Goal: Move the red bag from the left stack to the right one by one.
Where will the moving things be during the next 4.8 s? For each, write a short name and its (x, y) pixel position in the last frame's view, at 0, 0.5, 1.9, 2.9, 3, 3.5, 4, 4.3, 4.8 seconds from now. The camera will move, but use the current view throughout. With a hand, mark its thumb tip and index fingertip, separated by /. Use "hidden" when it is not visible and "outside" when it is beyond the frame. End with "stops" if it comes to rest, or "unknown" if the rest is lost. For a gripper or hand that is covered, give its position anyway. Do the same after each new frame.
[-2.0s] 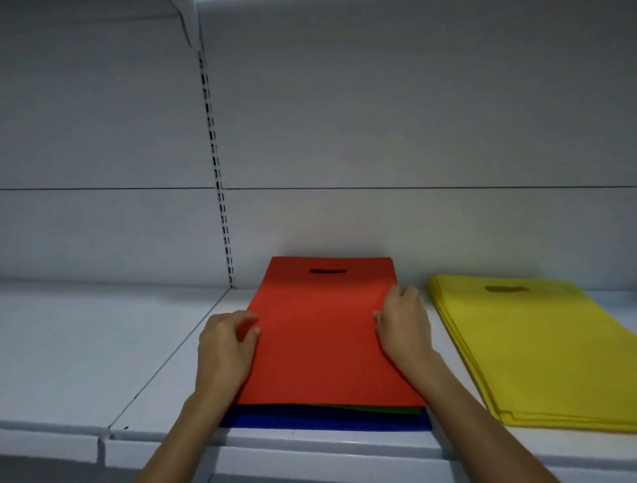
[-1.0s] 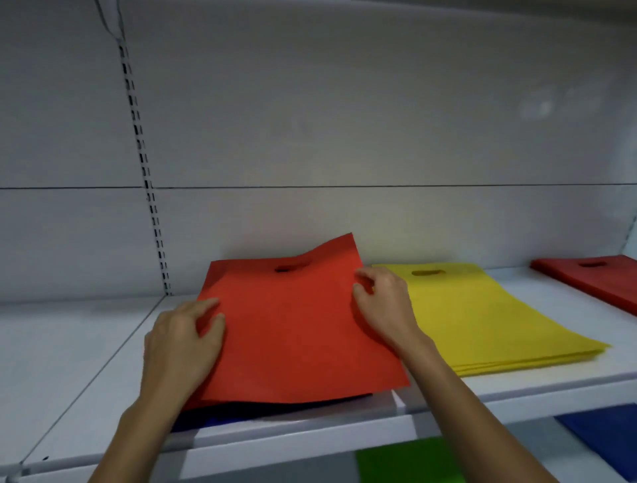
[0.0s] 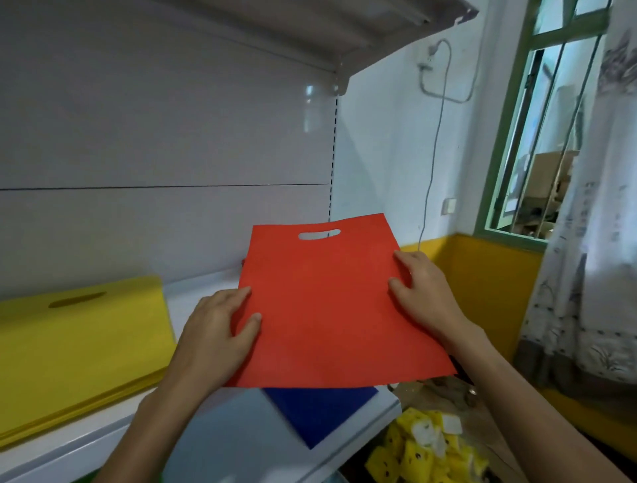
red bag: (326, 307) (313, 279) (284, 279) stops
left hand: (263, 312)/(250, 285) (293, 268)/(274, 259) (264, 291)/(253, 282) unknown
right hand: (391, 276)/(395, 246) (363, 241)/(361, 221) (323, 250)/(312, 235) outside outside outside outside outside outside

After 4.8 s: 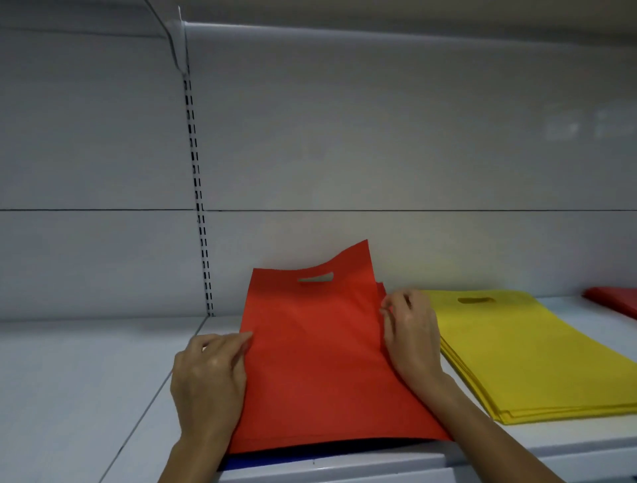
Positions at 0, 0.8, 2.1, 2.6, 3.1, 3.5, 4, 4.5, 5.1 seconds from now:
red bag: (317, 351) outside outside outside outside stops
red bag: hidden (334, 346) (334, 346) (334, 346) (334, 346) (334, 346) (334, 346) (328, 361) (327, 360)
left hand: (241, 357)/(248, 344) outside/(596, 329) outside outside outside/(634, 337) outside/(506, 442) (349, 390)/(326, 363) (254, 349)/(244, 338) (242, 356)/(237, 339)
right hand: (387, 312)/(385, 311) outside outside outside outside/(618, 269) (513, 329)/(477, 299) (386, 294)/(370, 280) (378, 314)/(382, 305) (390, 330)/(384, 322)

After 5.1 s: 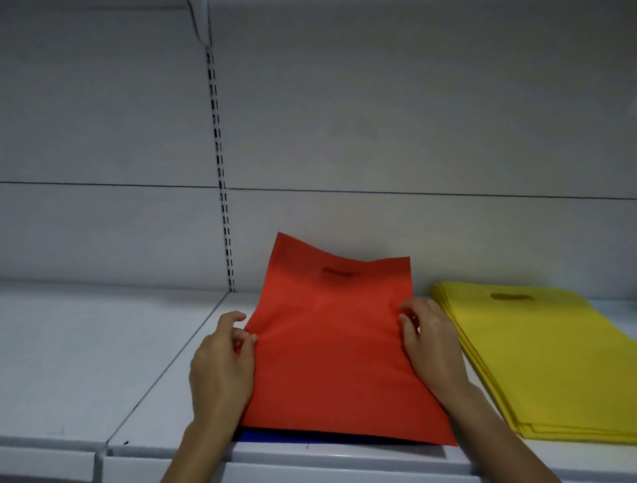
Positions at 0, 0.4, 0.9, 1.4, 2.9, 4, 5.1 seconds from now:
red bag: (333, 347) (353, 345) (398, 339) (335, 342) (432, 337) outside outside
left hand: (249, 334)/(245, 317) (268, 313)/(268, 297) (315, 330)/(317, 309) (260, 325)/(242, 310) (356, 371)/(347, 344) outside outside
right hand: (405, 321)/(399, 313) (429, 300)/(428, 287) (479, 323)/(469, 300) (405, 310)/(403, 280) (526, 317)/(525, 266) outside outside

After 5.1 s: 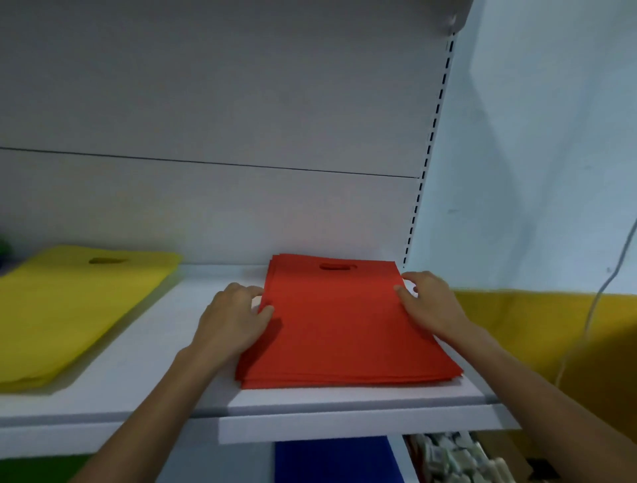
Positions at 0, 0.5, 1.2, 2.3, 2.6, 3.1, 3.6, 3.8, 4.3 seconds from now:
red bag: (341, 319) (287, 285) (287, 285) (287, 285) (287, 285) (287, 285) (287, 285) (287, 285) hidden
red bag: outside outside outside outside outside outside (364, 463) (395, 347) (343, 309)
left hand: (271, 301)/(264, 286) outside outside outside outside outside (237, 384)/(266, 327) (292, 311)/(308, 271) (286, 305)/(280, 293)
right hand: (394, 285)/(400, 279) (46, 267)/(57, 239) outside outside outside outside/(86, 413) outside (550, 353)/(585, 294) (409, 291)/(407, 269)

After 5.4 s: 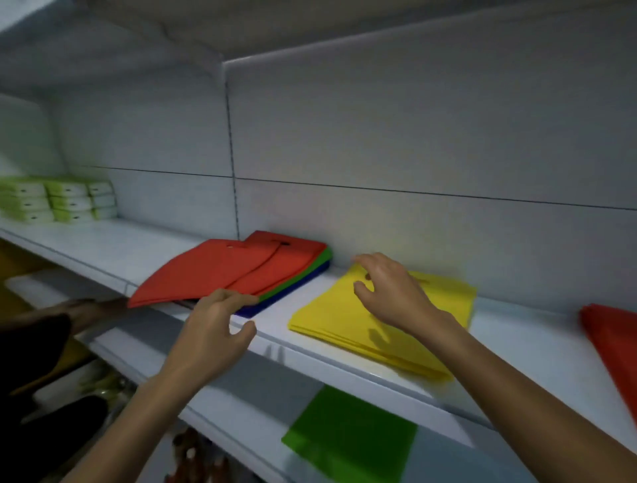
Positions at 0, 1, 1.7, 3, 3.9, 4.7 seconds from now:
red bag: (199, 271) (211, 284) (246, 269) (470, 376) outside outside
left hand: (248, 322)/(256, 297) (165, 262)/(167, 254) (206, 247)/(208, 242) (394, 303)/(409, 282) outside outside/(632, 355)
right hand: (356, 277)/(350, 250) (240, 256)/(260, 253) (280, 256)/(285, 250) outside outside outside

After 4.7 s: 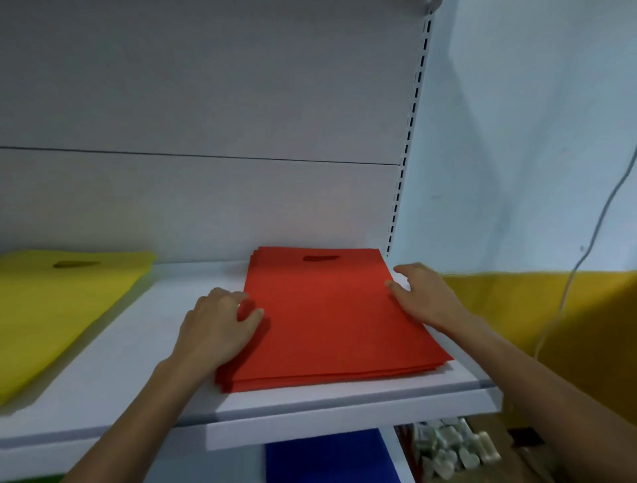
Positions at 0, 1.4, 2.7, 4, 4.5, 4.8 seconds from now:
red bag: (326, 311) hidden outside hidden hidden hidden
red bag: outside outside outside (185, 367) (313, 311) (319, 306)
left hand: (261, 302)/(250, 289) outside outside (11, 351)/(78, 299) (236, 307)/(239, 272) (257, 300)/(251, 271)
right hand: (385, 280)/(392, 271) outside outside (290, 384)/(320, 325) (405, 291)/(414, 258) (389, 285)/(393, 256)

